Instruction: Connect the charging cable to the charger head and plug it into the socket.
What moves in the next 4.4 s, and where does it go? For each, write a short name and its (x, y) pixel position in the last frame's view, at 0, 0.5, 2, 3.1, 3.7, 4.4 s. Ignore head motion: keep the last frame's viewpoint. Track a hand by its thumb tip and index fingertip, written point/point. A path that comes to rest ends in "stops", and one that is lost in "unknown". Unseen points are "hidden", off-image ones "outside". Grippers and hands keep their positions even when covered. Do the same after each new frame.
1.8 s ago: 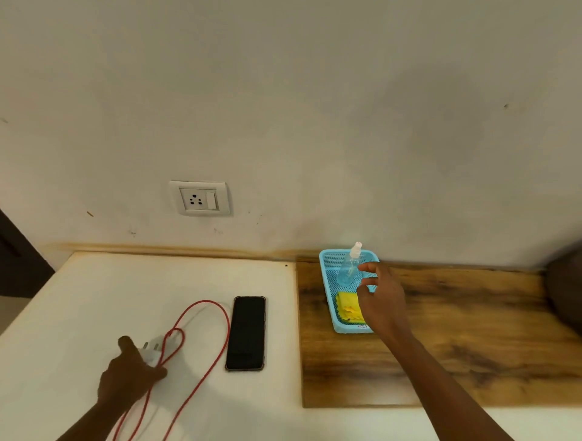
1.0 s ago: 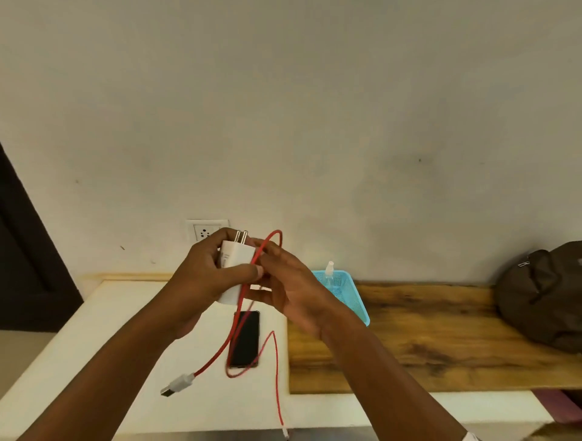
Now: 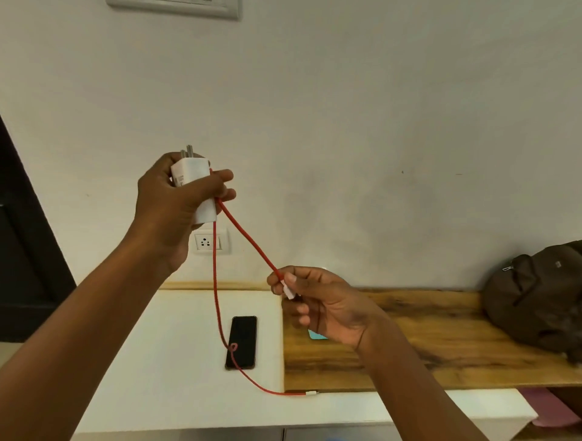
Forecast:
white charger head: (195, 185) (219, 176) (146, 211) (225, 263) (218, 250) (215, 237)
red charging cable: (216, 264) (258, 236) (194, 250) (241, 315) (242, 309) (250, 299)
left hand: (223, 182)/(206, 160) (247, 183)/(252, 149) (173, 205)/(162, 187) (215, 250)/(218, 254) (207, 237)/(210, 240) (201, 222)/(207, 226)
right hand: (282, 278)/(267, 280) (242, 265)/(235, 279) (286, 313)/(297, 335) (241, 264)/(241, 259) (280, 259)/(267, 268) (265, 261)/(262, 256)

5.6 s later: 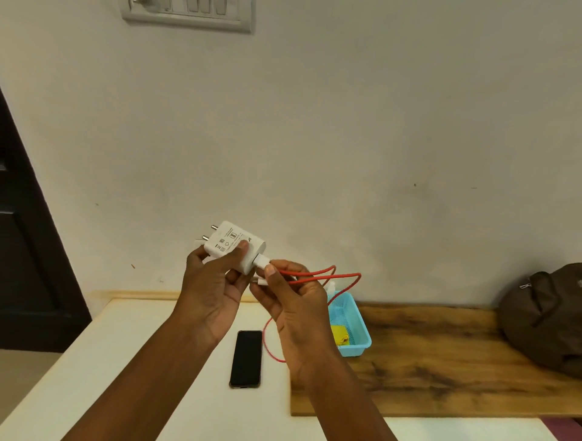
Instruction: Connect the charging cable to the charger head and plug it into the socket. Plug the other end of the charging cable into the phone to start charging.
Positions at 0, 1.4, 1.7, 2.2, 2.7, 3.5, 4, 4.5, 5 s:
white charger head: (235, 246) (212, 272) (208, 269) (208, 264) stops
red charging cable: (332, 275) (225, 321) (223, 334) (225, 331) (225, 335) (202, 395) (190, 384) (181, 409) (175, 423)
left hand: (240, 246)/(225, 234) (214, 291)/(205, 287) (214, 296)/(206, 295) (210, 300)/(208, 299) (207, 307)/(205, 305) (268, 394)/(258, 374) (282, 385)/(281, 374) (244, 405)/(238, 419) (232, 378)/(224, 365)
right hand: (264, 271)/(264, 267) (210, 273)/(213, 275) (205, 270)/(210, 272) (206, 260)/(217, 262) (234, 265)/(236, 273) (309, 418)/(322, 387) (284, 375)/(281, 374) (261, 387)/(260, 395) (244, 394)/(245, 401)

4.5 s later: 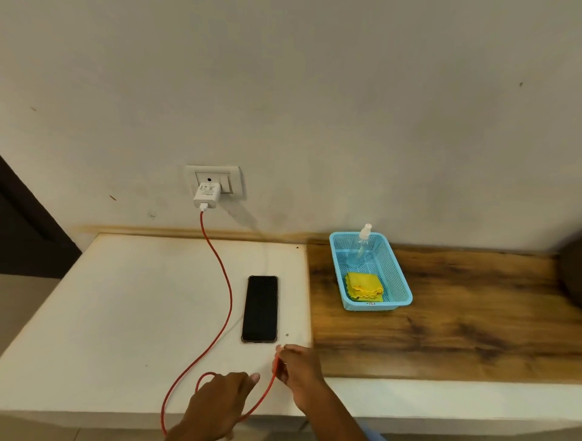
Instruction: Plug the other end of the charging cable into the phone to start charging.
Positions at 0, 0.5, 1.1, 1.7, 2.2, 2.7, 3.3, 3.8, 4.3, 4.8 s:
red charging cable: (186, 371) (182, 380) (179, 379) (179, 381) (177, 383) (187, 380) (87, 369) (101, 359) stops
left hand: (260, 371)/(253, 381) (244, 332)/(235, 315) (250, 331)/(235, 316) (251, 332)/(239, 311) (259, 361)/(246, 346) (197, 370)/(183, 378) unknown
right hand: (280, 347)/(277, 354) (258, 351)/(260, 357) (249, 362)/(258, 361) (254, 352)/(263, 353) (260, 349)/(267, 349) (258, 348)/(267, 341) (261, 347)/(267, 339) stops

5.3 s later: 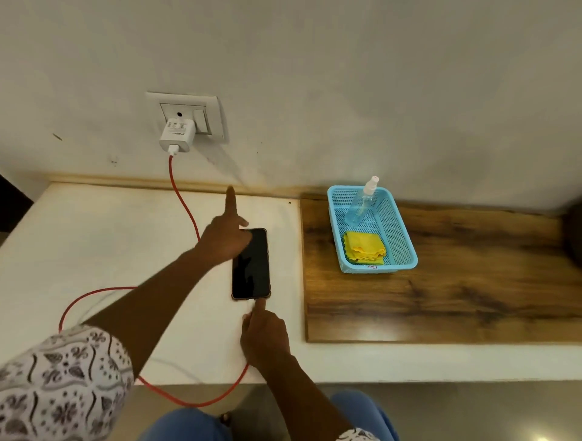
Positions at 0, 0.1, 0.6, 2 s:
red charging cable: (65, 312) (138, 379) (127, 368) (123, 369)
left hand: (247, 228)/(226, 180) (244, 197)/(211, 153) (230, 172)/(200, 129) (242, 161)/(208, 127)

